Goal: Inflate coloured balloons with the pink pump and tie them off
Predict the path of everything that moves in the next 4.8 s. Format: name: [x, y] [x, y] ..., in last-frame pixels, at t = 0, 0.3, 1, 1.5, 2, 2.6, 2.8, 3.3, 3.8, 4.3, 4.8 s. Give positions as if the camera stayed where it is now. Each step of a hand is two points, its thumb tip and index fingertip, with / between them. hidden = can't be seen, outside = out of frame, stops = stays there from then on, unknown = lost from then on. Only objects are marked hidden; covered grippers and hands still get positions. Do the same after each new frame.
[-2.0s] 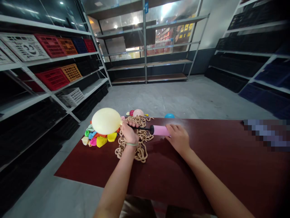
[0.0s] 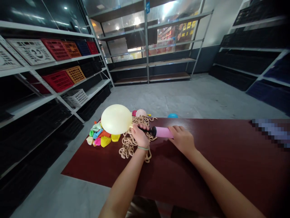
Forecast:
pale cream balloon: [116, 119] [101, 127] [94, 131] [104, 111] [120, 110] [110, 119] [110, 108] [111, 114] [100, 138] [93, 130] [117, 108]
pink hand pump: [159, 132] [166, 130] [160, 132] [154, 135] [155, 135] [155, 136] [156, 133] [154, 135] [158, 134] [164, 132] [155, 134]
left hand: [136, 123]/[138, 127] [126, 122]/[126, 126] [120, 121]/[120, 125] [125, 120]/[124, 125] [136, 123]/[138, 127] [135, 123]/[135, 127] [131, 121]/[131, 126] [135, 123]/[136, 127] [129, 122]/[130, 126] [127, 120]/[129, 125] [136, 122]/[138, 125]
right hand: [171, 135]/[169, 128] [174, 133]/[174, 126] [169, 136]/[169, 130] [163, 140]/[163, 135] [164, 139]/[164, 134] [163, 140]/[163, 135] [166, 137]/[166, 132] [163, 140]/[163, 134] [168, 137]/[167, 131] [172, 134]/[170, 128] [162, 140]/[161, 131]

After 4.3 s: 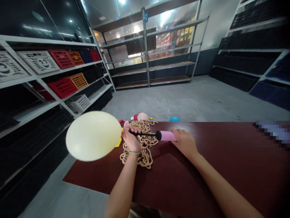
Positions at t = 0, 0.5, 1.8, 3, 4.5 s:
pale cream balloon: [93, 136] [117, 113] [149, 113] [158, 117] [161, 119]
pink hand pump: [164, 136] [156, 139] [158, 145] stops
left hand: [127, 125]/[129, 130] [136, 126]/[138, 130] [143, 131]/[143, 135] [147, 133]/[148, 137] [149, 133]/[149, 138]
right hand: [173, 138]/[171, 132] [162, 144]/[162, 135] [166, 142]/[163, 136] [150, 131]/[144, 128] [165, 150]/[162, 148]

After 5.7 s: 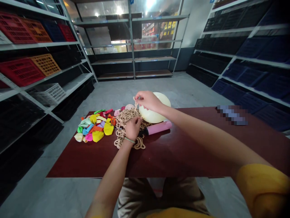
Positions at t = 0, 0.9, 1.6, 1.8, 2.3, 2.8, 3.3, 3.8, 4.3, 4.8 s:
pale cream balloon: [155, 109] [147, 103] [143, 93] [147, 93] [142, 99] [136, 99] [144, 105] [146, 109] [145, 108] [153, 110]
short beige cord: [136, 104] [140, 114] [137, 117] [137, 117] [141, 120] [140, 113] [139, 113] [143, 112] stops
left hand: [141, 119]/[142, 121] [136, 115]/[138, 119] [133, 115]/[135, 115] [132, 115]/[134, 115] [136, 115]/[137, 116] [132, 113]/[134, 118] [134, 118]/[136, 113] [142, 116]/[143, 117] [143, 117]/[143, 122] [143, 117]/[143, 124]
right hand: [136, 100]/[136, 101] [142, 116]/[142, 115] [140, 113]/[134, 117] [136, 118]/[137, 118] [144, 118]/[143, 117] [148, 109]/[147, 109] [145, 108]/[144, 108] [147, 103]/[145, 103] [144, 109]/[146, 105] [143, 105]/[137, 103]

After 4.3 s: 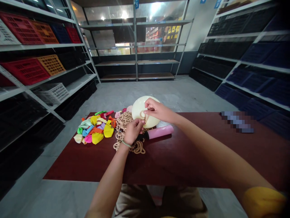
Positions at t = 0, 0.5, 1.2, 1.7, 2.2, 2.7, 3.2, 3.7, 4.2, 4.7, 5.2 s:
pale cream balloon: [146, 111] [155, 114] [149, 110] [149, 107] [153, 109] [149, 109] [149, 109] [146, 108] [155, 109] [153, 108] [150, 108]
short beige cord: [144, 115] [143, 117] [143, 122] [144, 120] [147, 124] [146, 125] [147, 126] [147, 127] [150, 127] stops
left hand: [144, 121]/[144, 126] [144, 121]/[144, 127] [141, 117]/[144, 124] [144, 119]/[143, 122] [152, 127]/[149, 129] [150, 127]/[146, 128] [147, 127]/[145, 127] [148, 129]/[145, 130] [149, 127]/[148, 127] stops
right hand: [146, 113]/[147, 109] [145, 109]/[139, 106] [146, 116]/[147, 116] [153, 122]/[154, 124] [153, 124]/[149, 123] [152, 126]/[151, 127] [152, 124]/[151, 125] [151, 126]/[150, 127] [155, 124]/[153, 124] [152, 125]/[152, 125] [154, 124]/[151, 123]

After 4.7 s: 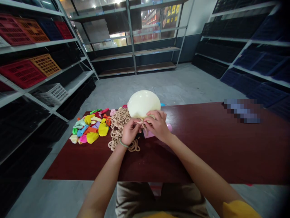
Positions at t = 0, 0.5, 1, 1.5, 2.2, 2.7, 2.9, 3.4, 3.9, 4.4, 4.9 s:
pale cream balloon: [144, 104] [141, 104] [143, 105] [143, 104] [145, 104] [149, 97] [154, 92] [147, 99] [141, 105] stops
pink hand pump: [148, 134] [148, 134] [148, 134] [148, 134] [148, 134] [148, 134] [148, 134] [148, 134] [148, 134] [146, 131] [156, 126]
short beige cord: [142, 124] [143, 123] [142, 122] [142, 122] [140, 121] [144, 107] [148, 90] hidden hidden hidden hidden
bright yellow balloon: [103, 129] [103, 129] [103, 129] [103, 129] [103, 129] [103, 129] [103, 129] [103, 129] [93, 135] [105, 127] [121, 116]
left hand: [142, 123]/[141, 123] [141, 122]/[140, 122] [140, 121]/[138, 121] [140, 120]/[138, 121] [136, 117]/[135, 119] [142, 106]/[141, 105] [147, 103]/[143, 97] [119, 119]/[120, 117] [108, 133]/[106, 132] [101, 122]/[103, 122] [111, 110]/[118, 110]
right hand: [145, 121]/[146, 122] [147, 120]/[144, 119] [149, 120]/[147, 120] [145, 123]/[147, 118] [149, 120]/[150, 123] [151, 119]/[153, 122] [151, 119]/[153, 122] [141, 128]/[143, 129] [138, 133]/[137, 130] [144, 128]/[144, 123] [159, 130]/[159, 122]

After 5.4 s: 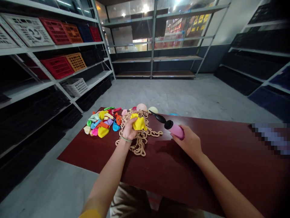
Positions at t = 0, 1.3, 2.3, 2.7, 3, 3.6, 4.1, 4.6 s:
pink hand pump: [174, 128] [169, 132] [163, 133] [165, 130] [168, 129] [162, 133] [156, 133] [158, 134]
bright yellow balloon: [138, 122] [135, 114] [130, 115] [136, 115] [144, 112] [135, 122] [119, 121] [122, 110]
left hand: [137, 116]/[138, 114] [140, 118]/[136, 111] [144, 117]/[134, 112] [144, 118]/[134, 116] [140, 117]/[140, 119] [143, 118]/[147, 120] [125, 115]/[127, 118] [136, 116]/[137, 121]
right hand: [173, 134]/[178, 126] [170, 137]/[174, 129] [166, 138]/[169, 131] [167, 136]/[170, 130] [169, 134]/[174, 127] [164, 139]/[166, 131] [163, 140]/[161, 128] [162, 140]/[164, 132]

